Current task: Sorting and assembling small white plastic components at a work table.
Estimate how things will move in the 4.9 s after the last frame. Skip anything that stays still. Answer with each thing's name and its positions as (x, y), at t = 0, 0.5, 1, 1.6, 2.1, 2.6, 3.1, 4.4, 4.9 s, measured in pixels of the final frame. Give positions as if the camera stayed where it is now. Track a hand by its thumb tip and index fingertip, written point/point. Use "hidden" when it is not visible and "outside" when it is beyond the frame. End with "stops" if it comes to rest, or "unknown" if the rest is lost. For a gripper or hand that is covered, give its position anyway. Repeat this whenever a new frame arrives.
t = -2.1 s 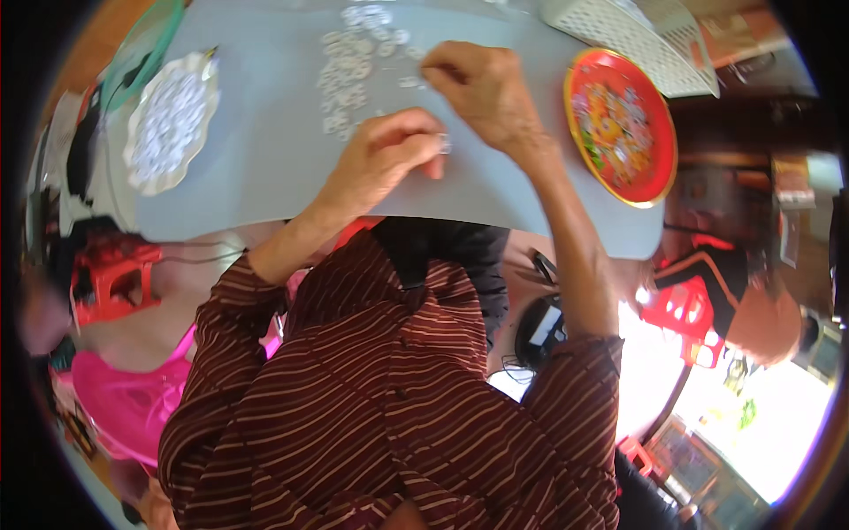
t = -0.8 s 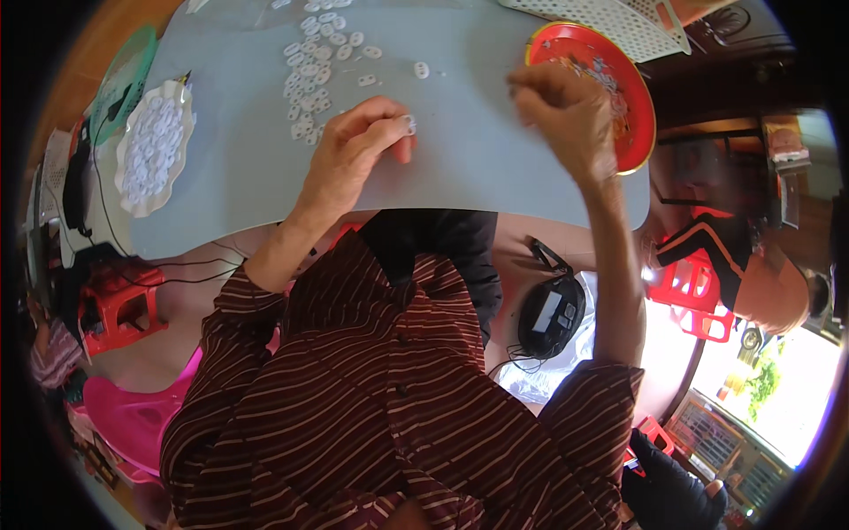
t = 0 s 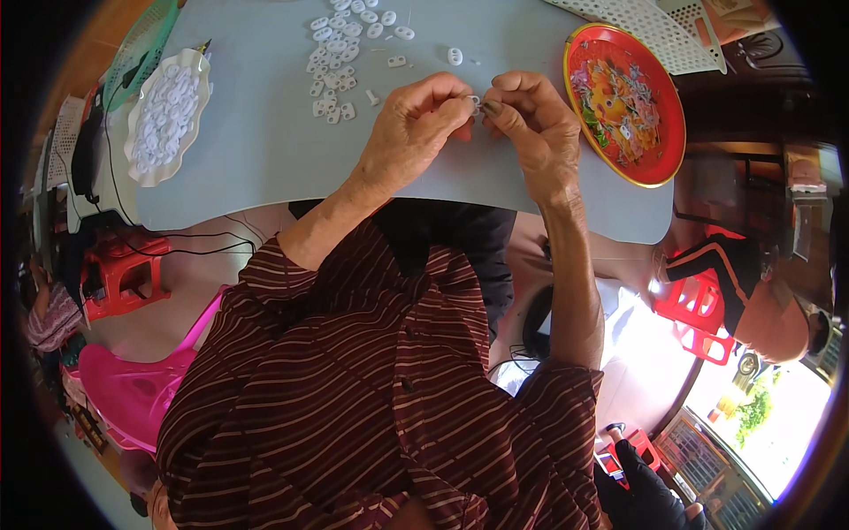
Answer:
white rectangular two-hole plastic plate: (475, 106) (482, 107) (485, 109) (487, 105) (482, 105) (471, 93) (479, 91) (495, 99) (478, 102)
white oval plastic cover: (455, 56) (455, 56) (455, 56) (455, 56) (455, 56) (455, 56) (455, 56) (481, 75) (484, 86)
left hand: (469, 101)/(474, 110) (477, 104)/(480, 115) (479, 108)/(487, 114) (480, 102)/(485, 110) (477, 103)/(481, 112) (464, 93)/(473, 98) (474, 94)/(480, 97) (479, 69)/(476, 77) (489, 88)/(476, 90)
right hand: (490, 105)/(496, 84) (495, 106)/(499, 90) (496, 103)/(493, 108) (493, 91)/(496, 113) (506, 90)/(495, 106) (490, 84)/(481, 105) (495, 84)/(484, 94) (493, 100)/(499, 84) (480, 109)/(497, 78)

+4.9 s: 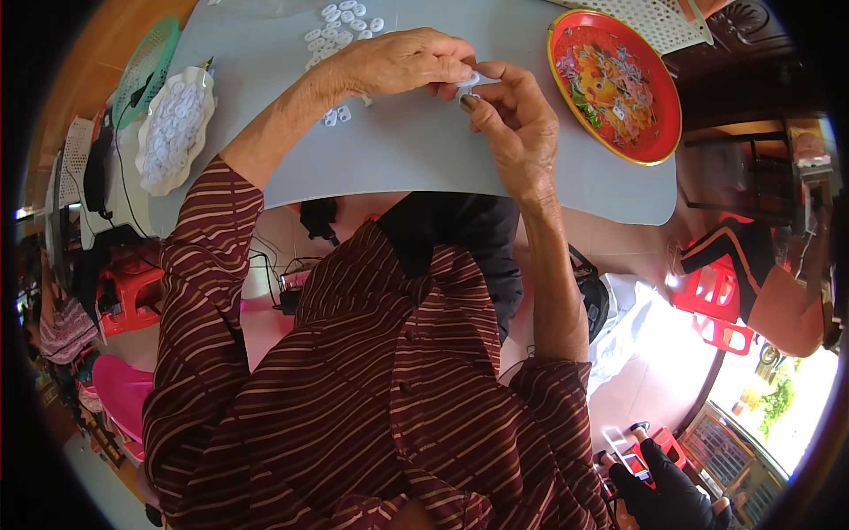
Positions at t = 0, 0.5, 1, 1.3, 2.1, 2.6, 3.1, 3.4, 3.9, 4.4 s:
white oval plastic cover: (468, 79) (481, 82) (477, 83) (478, 84) (474, 101) (478, 101) hidden hidden hidden hidden
white rectangular two-hole plastic plate: (386, 64) (386, 64) (386, 64) (386, 64) (386, 64) (386, 64) (386, 64) (386, 64) (392, 68) (433, 54)
left hand: (473, 80)/(463, 85) (474, 74)/(455, 90) (473, 75)/(461, 84) (472, 74)/(460, 87) (467, 91)/(451, 100) (471, 92)/(453, 102) (489, 106)/(477, 126) (490, 165)/(484, 169) (458, 161)/(450, 178) (425, 89)/(418, 117)
right hand: (467, 102)/(481, 71) (477, 97)/(487, 73) (480, 97)/(488, 75) (464, 102)/(478, 74) (463, 113)/(473, 98) (466, 114)/(475, 97) (585, 9)/(574, 5) outside (404, 64)/(403, 57) (443, 58)/(438, 46)

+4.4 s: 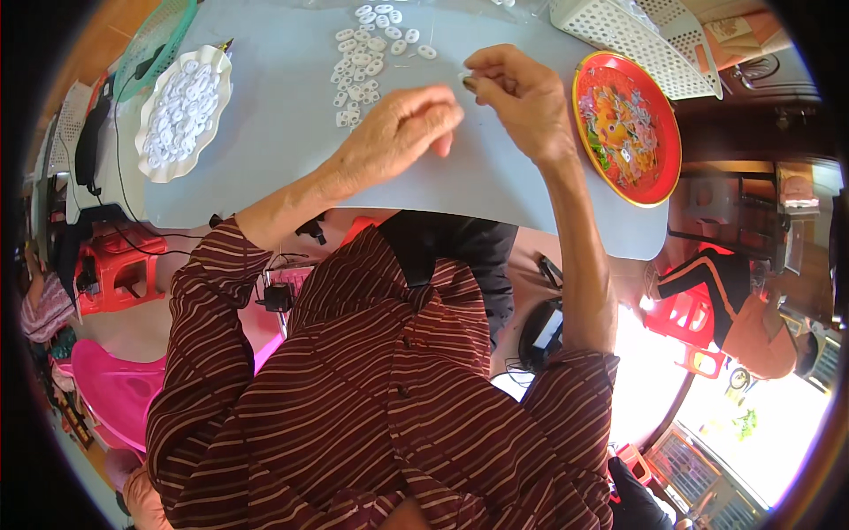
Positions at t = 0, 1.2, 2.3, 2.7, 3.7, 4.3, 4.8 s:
white rectangular two-hole plastic plate: (468, 77) (516, 122) (511, 114) (513, 115) (515, 118) (518, 111) (515, 105)
left hand: (460, 113)/(445, 137) (511, 118)/(505, 128) (505, 112)/(504, 123) (507, 114)/(504, 125) (512, 122)/(505, 129) (513, 111)/(514, 120) (513, 107)/(519, 118)
right hand: (474, 81)/(471, 68) (600, 103)/(599, 99) (529, 113)/(529, 102) (530, 112)/(531, 99) (530, 109)/(522, 118) (539, 106)/(523, 111) (527, 105)/(518, 108)

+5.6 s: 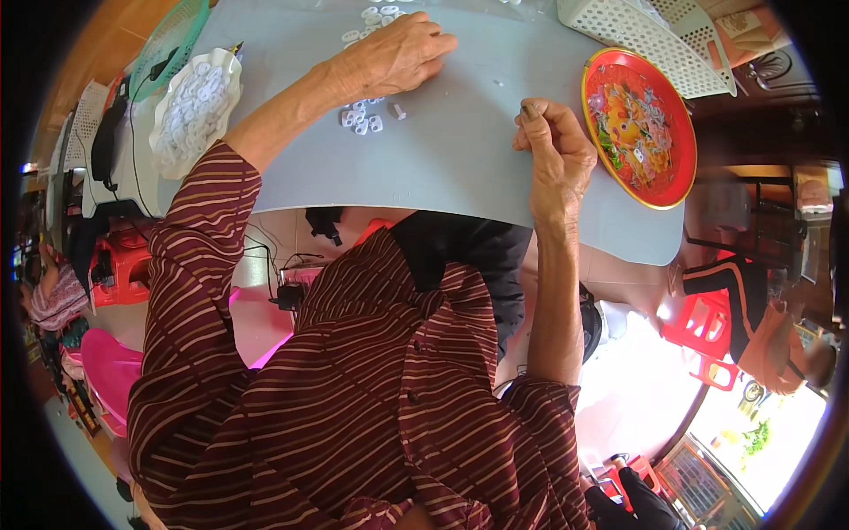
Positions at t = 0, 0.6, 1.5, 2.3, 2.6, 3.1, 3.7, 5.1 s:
white rectangular two-hole plastic plate: (525, 110) (520, 108) (522, 105) (509, 114) (509, 117) (508, 120) (507, 123) hidden
white oval plastic cover: (452, 41) (512, 80) (527, 94) (512, 106) (512, 110) (510, 115) (508, 118) hidden
left hand: (425, 64)/(432, 57) (508, 69)/(508, 78) (518, 84)/(514, 82) (507, 94)/(490, 101) (509, 105)/(490, 105) (501, 107)/(491, 109) (498, 107)/(489, 112) (480, 198)/(481, 195)
right hand: (529, 107)/(523, 107) (517, 111)/(530, 95) (529, 108)/(535, 87) (497, 119)/(513, 100) (499, 123)/(513, 108) (494, 125)/(511, 114) (498, 125)/(511, 114) (392, 83)/(380, 65)

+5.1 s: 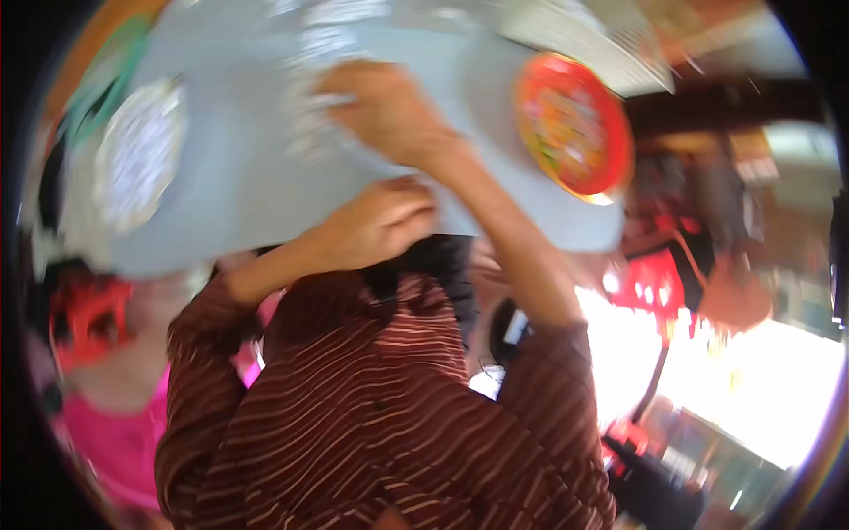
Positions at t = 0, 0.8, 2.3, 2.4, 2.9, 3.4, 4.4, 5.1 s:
white rectangular two-hole plastic plate: hidden hidden (397, 134) (397, 134) (395, 130) (413, 119) (456, 132) (439, 156)
left hand: (428, 217)/(428, 213) (418, 217)/(420, 209) (434, 221)/(432, 219) (433, 219)/(432, 217) (431, 218)/(430, 213) (423, 187)/(419, 193) (447, 138)/(444, 136) (438, 162)/(444, 166)
right hand: (332, 111)/(319, 94) (322, 96)/(318, 69) (388, 101)/(385, 96) (387, 97)/(386, 91) (406, 127)/(406, 123) (423, 127)/(422, 126) (472, 131)/(460, 127) (451, 157)/(447, 161)

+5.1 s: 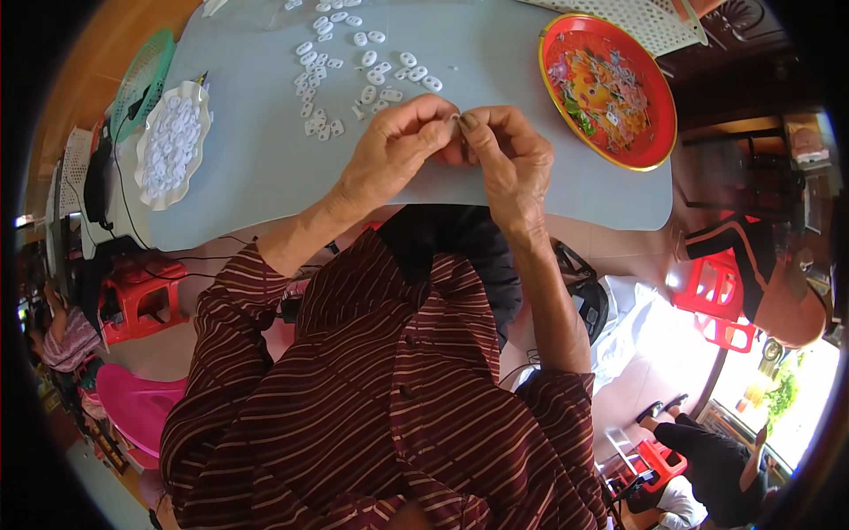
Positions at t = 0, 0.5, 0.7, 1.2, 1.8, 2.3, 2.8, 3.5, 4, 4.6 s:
white rectangular two-hole plastic plate: (456, 119) (450, 126) (455, 134) (461, 138) (451, 139) (447, 138) (446, 140) (449, 133) (473, 117) (481, 118)
small translucent plastic pin: hidden hidden hidden hidden hidden hidden hidden (516, 70) (486, 112) (488, 116)
left hand: (451, 124)/(462, 130) (445, 129)/(449, 138) (450, 138)/(452, 147) (457, 142)/(459, 151) (448, 140)/(447, 145) (442, 137)/(442, 143) (441, 139)/(443, 144) (443, 131)/(442, 138) (468, 116)/(470, 124) (477, 117)/(475, 123)
right hand: (466, 118)/(464, 124) (450, 37)/(448, 35) (411, 10)/outside (358, 15)/(351, 1) (444, 51)/(440, 41) (593, 67)/(584, 55) (596, 53)/(591, 48) (524, 71)/(523, 63) (493, 111)/(492, 94) (492, 112)/(493, 98)

